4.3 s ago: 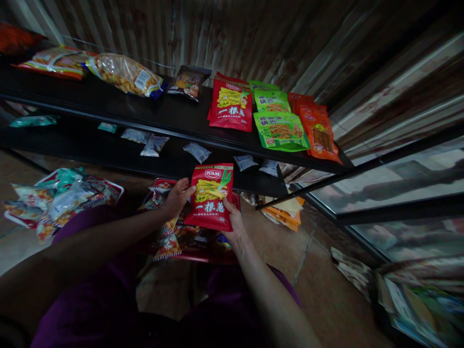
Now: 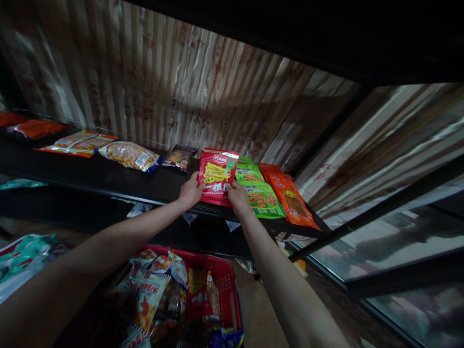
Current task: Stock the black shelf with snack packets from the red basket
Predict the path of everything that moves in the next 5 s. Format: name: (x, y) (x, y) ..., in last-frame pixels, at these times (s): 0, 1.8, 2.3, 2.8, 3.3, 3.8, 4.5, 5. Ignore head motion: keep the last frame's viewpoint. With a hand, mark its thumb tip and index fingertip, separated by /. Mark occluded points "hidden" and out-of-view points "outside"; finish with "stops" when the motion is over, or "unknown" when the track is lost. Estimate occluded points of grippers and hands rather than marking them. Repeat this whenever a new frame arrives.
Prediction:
left hand: (204, 185)/(200, 173) (216, 196)/(215, 179) (216, 197)/(214, 178) (217, 195)/(212, 176) stops

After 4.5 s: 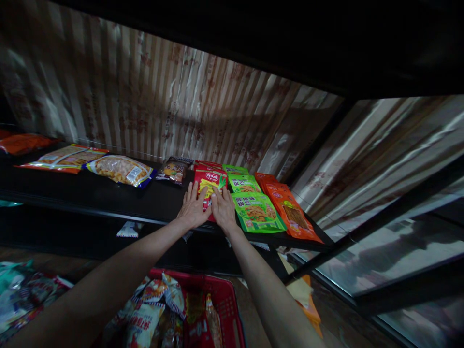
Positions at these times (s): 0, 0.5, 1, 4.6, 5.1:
left hand: (210, 208)/(206, 188) (212, 209)/(206, 188) (212, 210)/(206, 189) (200, 177)/(201, 176) (200, 177)/(202, 177)
right hand: (214, 196)/(214, 187) (218, 209)/(222, 195) (223, 220)/(222, 203) unknown

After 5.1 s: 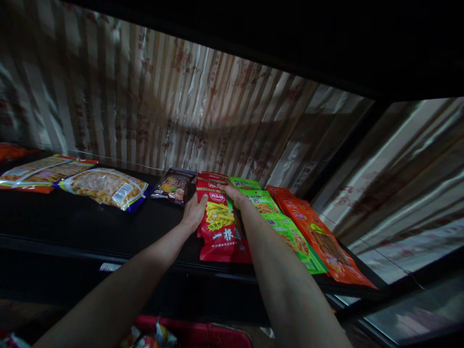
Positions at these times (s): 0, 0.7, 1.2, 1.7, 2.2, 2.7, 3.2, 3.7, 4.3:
left hand: (205, 195)/(206, 194) (205, 194)/(205, 191) (206, 195)/(206, 192) (197, 192)/(197, 190) (209, 218)/(195, 201) (209, 266)/(214, 240) (205, 283)/(209, 254) (195, 208)/(193, 208) (198, 201)/(197, 206)

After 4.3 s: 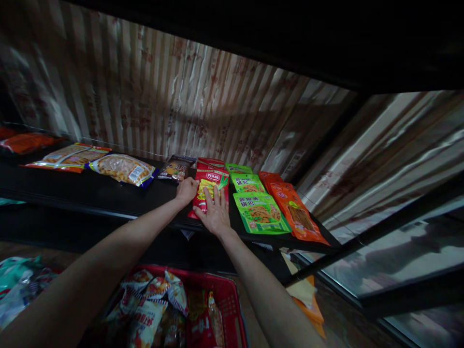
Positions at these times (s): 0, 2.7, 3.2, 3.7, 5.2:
red snack packet with yellow sticks: (199, 314) (199, 314) (202, 291) (202, 311) (168, 333)
right hand: (195, 207)/(206, 187) (187, 320)/(183, 310) (208, 303)/(207, 301) (204, 336)/(200, 331) (188, 297)/(189, 293)

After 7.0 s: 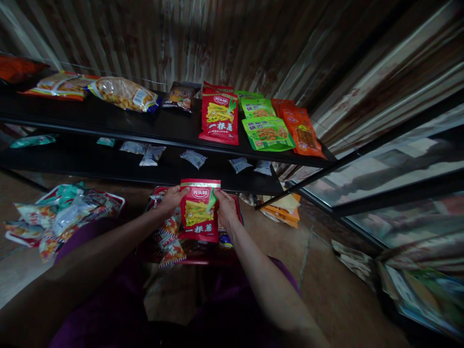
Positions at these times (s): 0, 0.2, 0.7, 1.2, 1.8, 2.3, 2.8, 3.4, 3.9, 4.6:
red snack packet with yellow sticks: (199, 210) (202, 207) (205, 204) (209, 204) (208, 199) (204, 193) (201, 194) (202, 196) (199, 193) (204, 190)
left hand: (193, 188)/(194, 190) (193, 191)/(194, 191) (196, 194)/(195, 198) (195, 201)/(200, 197) (194, 198)/(197, 197) (190, 195)/(190, 195) (189, 198)/(185, 197) (188, 196)/(187, 194) (186, 194)/(185, 192) (192, 200)/(194, 192)
right hand: (213, 189)/(214, 190) (216, 188)/(217, 189) (223, 186)/(223, 186) (225, 183)/(223, 183) (226, 182)/(224, 181) (225, 182)/(225, 185) (219, 187)/(221, 184) (220, 188)/(222, 184) (214, 195)/(216, 188) (218, 192)/(221, 182)

